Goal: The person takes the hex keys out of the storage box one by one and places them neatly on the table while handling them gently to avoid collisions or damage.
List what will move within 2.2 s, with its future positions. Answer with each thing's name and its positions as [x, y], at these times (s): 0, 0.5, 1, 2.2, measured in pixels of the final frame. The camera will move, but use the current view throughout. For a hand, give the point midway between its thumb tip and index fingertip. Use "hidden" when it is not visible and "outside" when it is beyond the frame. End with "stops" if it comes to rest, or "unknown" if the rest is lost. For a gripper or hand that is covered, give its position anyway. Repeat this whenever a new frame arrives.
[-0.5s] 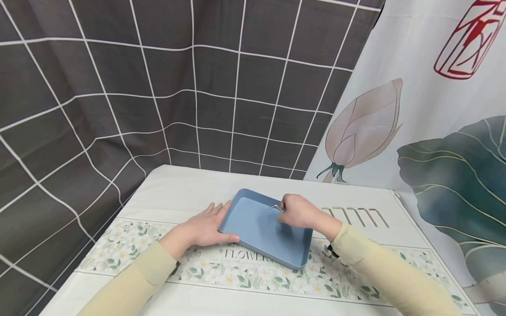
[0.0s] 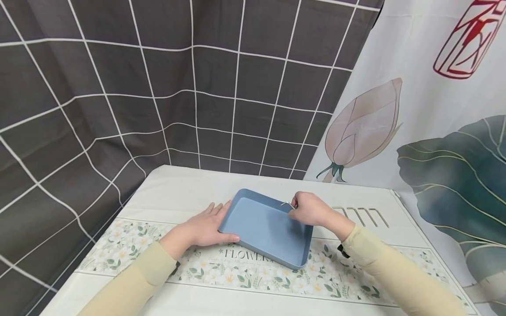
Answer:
metal L-shaped hex key: [288, 205] [302, 203] [320, 201] hidden
right hand: [297, 212] [311, 211] [328, 210] unknown

